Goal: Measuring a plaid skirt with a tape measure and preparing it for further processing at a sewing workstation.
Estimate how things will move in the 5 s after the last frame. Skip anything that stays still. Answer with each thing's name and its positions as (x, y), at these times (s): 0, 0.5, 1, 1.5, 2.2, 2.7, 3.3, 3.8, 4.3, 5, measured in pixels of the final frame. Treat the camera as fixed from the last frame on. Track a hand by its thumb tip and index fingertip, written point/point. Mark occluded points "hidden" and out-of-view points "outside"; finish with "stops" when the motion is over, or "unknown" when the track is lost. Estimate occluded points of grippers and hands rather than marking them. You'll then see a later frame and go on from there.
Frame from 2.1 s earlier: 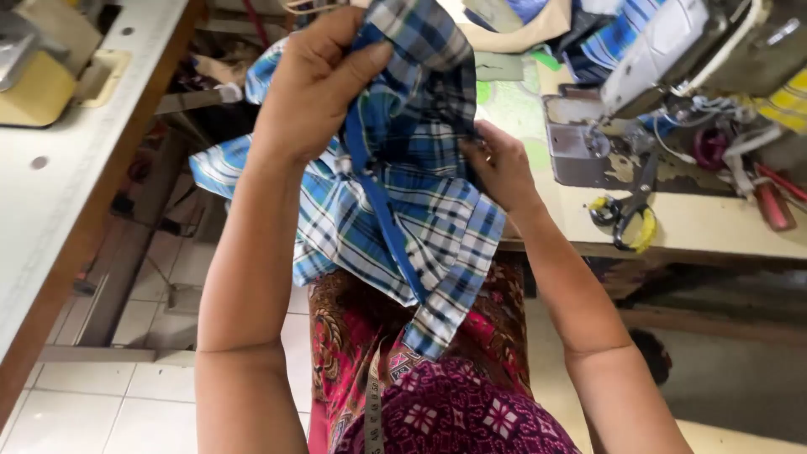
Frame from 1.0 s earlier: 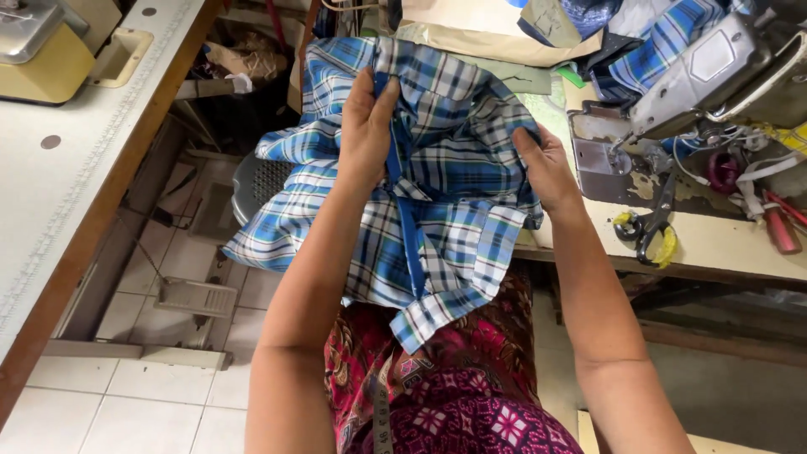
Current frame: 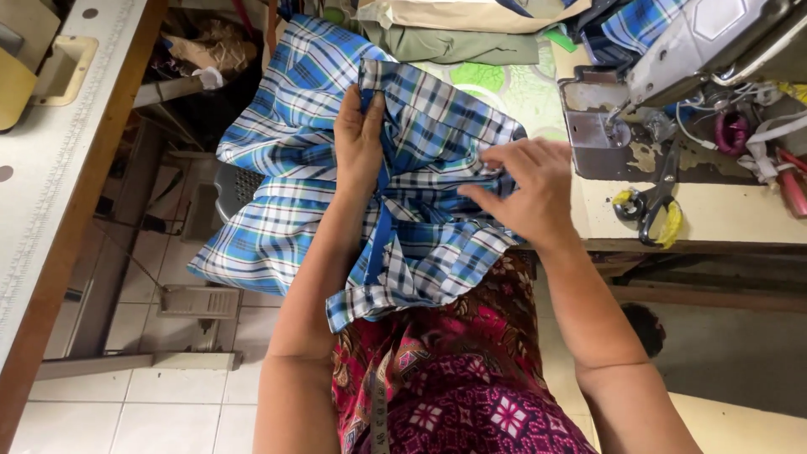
blue plaid skirt: (385, 177) (395, 176) (414, 200) (400, 184) (393, 183) (393, 183) (396, 177) (399, 176) (398, 176) (389, 191)
scissors with black and yellow handles: (657, 202) (657, 202) (657, 202) (671, 171) (684, 243) (518, 208) (523, 207) (528, 199) (557, 198) (680, 188)
left hand: (370, 103)/(361, 84) (432, 91)/(433, 87) (566, 118)/(587, 100) (659, 209)/(646, 203) (641, 270)/(660, 222) (520, 215)/(526, 217) (518, 212)/(519, 207) (516, 207)/(516, 203) (528, 214)/(524, 204) (651, 199)/(643, 206)
right hand: (466, 182)/(480, 161) (533, 143)/(538, 147) (518, 136)/(525, 122) (530, 119)/(533, 124) (534, 123)/(534, 126) (533, 120)/(536, 125) (536, 119)/(537, 123) (535, 117)/(537, 121) (543, 116)/(541, 123) (506, 141)/(511, 125)

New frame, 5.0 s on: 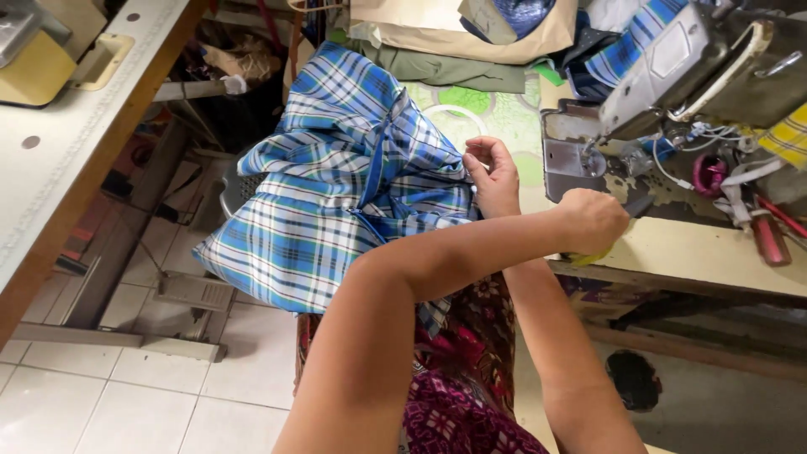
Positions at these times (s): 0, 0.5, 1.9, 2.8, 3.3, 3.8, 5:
blue plaid skirt: (353, 189) (357, 203) (323, 245) (360, 220) (343, 224) (389, 210) (440, 241)
scissors with black and yellow handles: (624, 214) (582, 256) stops
left hand: (611, 228)/(603, 234) (398, 123)/(379, 95) (356, 85)/(355, 97) (399, 98)/(386, 44) (389, 62)/(365, 77) (371, 47)/(350, 46) (357, 206)/(335, 170)
right hand: (465, 155)/(471, 141) (457, 154)/(460, 138) (391, 163)/(406, 96) (484, 131)/(477, 123) (422, 218)/(446, 124) (526, 181)/(519, 162) (578, 237)/(566, 215)

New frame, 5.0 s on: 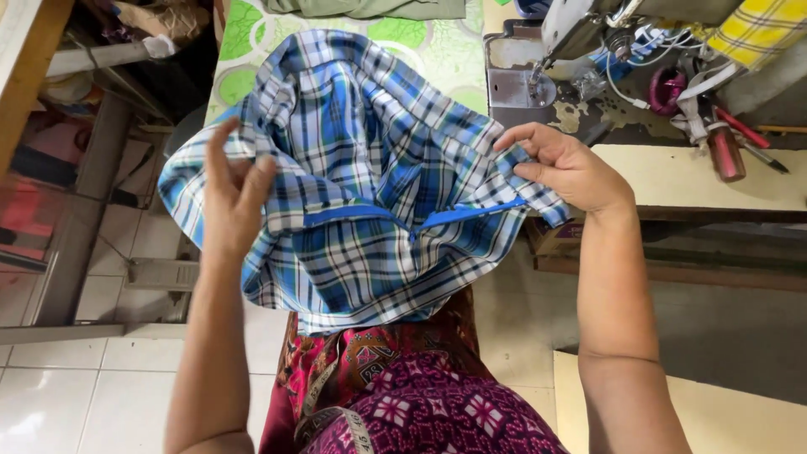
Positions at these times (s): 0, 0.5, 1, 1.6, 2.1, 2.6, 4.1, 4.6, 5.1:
blue plaid skirt: (366, 189) (362, 173) (341, 187) (272, 183) (300, 196) (304, 193) (283, 171) (282, 178) (299, 187)
left hand: (266, 161)/(235, 121) (278, 125)/(247, 90) (257, 141)/(277, 119) (238, 74)/(228, 61) (349, 145)/(321, 96) (350, 131)/(339, 94) (351, 208)/(340, 212) (345, 249)/(337, 252) (294, 176)/(295, 169)
right hand: (516, 168)/(500, 145) (514, 119)/(497, 117) (518, 139)/(509, 151) (447, 118)/(455, 105) (431, 90)/(444, 94) (365, 152)/(359, 135) (367, 145)/(366, 140) (357, 113)/(356, 111) (371, 144)/(372, 92)

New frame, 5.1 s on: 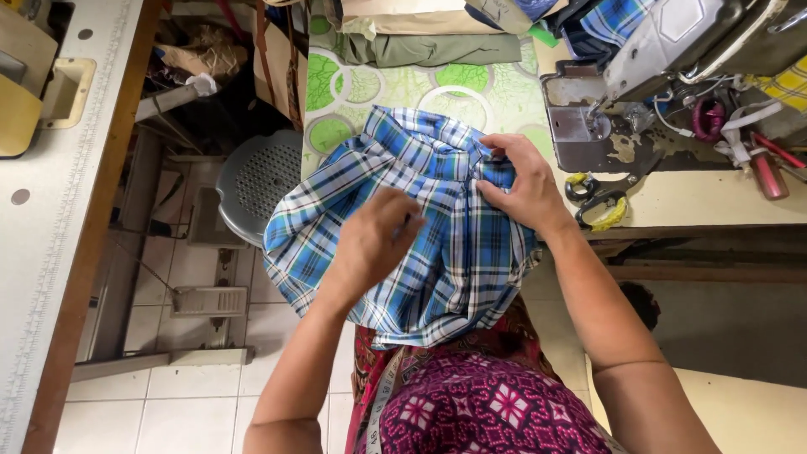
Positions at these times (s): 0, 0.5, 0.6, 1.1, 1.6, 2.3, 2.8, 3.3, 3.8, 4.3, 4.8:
blue plaid skirt: (410, 227) (409, 229) (413, 229) (411, 231) (412, 228) (413, 203) (389, 238) (359, 281) (441, 244) (422, 246) (399, 259)
left hand: (426, 222)/(424, 216) (440, 179)/(455, 145) (442, 180)/(452, 155) (438, 176)/(441, 167) (454, 175)/(454, 162) (476, 261)/(430, 205) unknown
right hand: (476, 186)/(481, 142) (472, 174)/(476, 165) (473, 164)/(476, 166) (473, 152)/(470, 153) (473, 171)/(470, 157) (441, 204)/(439, 187) (407, 261)/(402, 186) (523, 314)/(522, 248) (527, 172)/(555, 120) (511, 163)/(511, 152) (510, 161)/(507, 159)

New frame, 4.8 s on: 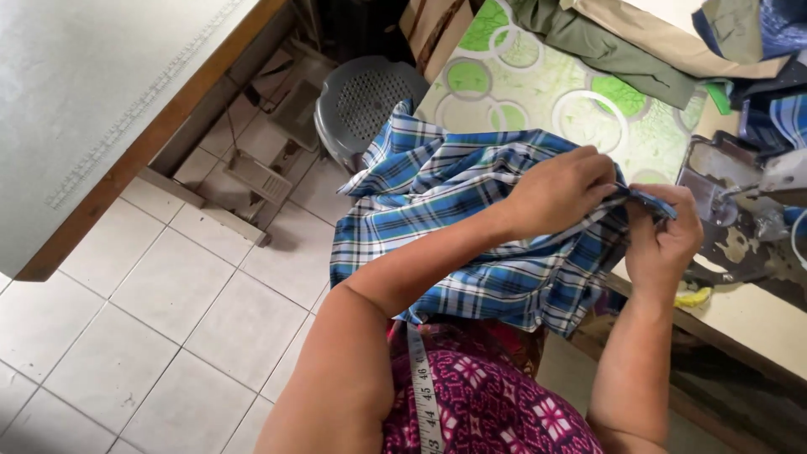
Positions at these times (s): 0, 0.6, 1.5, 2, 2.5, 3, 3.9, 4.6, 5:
blue plaid skirt: (473, 227) (507, 236) (503, 166) (504, 173) (503, 157) (510, 160) (485, 161) (495, 167) (492, 172)
left hand: (613, 186)/(603, 190) (503, 151)/(489, 156) (380, 25)/(333, 5) (360, 131)/(355, 130) (346, 16)/(337, 10) (340, 111)/(351, 117) (325, 96)/(306, 118) (520, 383)/(564, 367) outside
right hand: (637, 195)/(638, 191) (645, 186)/(655, 181) (709, 124)/(713, 119) (664, 157)/(716, 134) (691, 180)/(694, 162) (668, 178)/(670, 160) (650, 199)/(644, 186) stops

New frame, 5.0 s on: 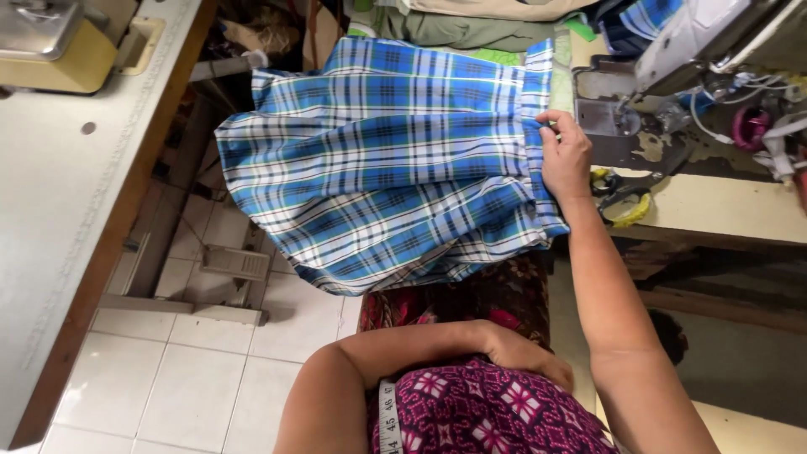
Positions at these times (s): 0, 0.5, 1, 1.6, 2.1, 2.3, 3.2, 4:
blue plaid skirt: (397, 164) (403, 163) (410, 161) (410, 142) (401, 142) stops
tape measure: (388, 416) (413, 264) (354, 250) (473, 209) (470, 192) (474, 207) (478, 239) (483, 253)
left hand: (545, 405)/(569, 405) (374, 202)/(385, 195) (246, 75)/(276, 87) (440, 97)/(457, 96) (446, 88)/(456, 86) (459, 143)/(450, 86) outside/(316, 400) (509, 233)/(497, 171)
right hand: (546, 129)/(538, 122) (537, 128)/(538, 120) (543, 126)/(534, 119) (557, 135)/(534, 127) (512, 159)/(524, 137) (527, 152)/(526, 145) (525, 138)/(525, 131) (534, 141)/(529, 133)

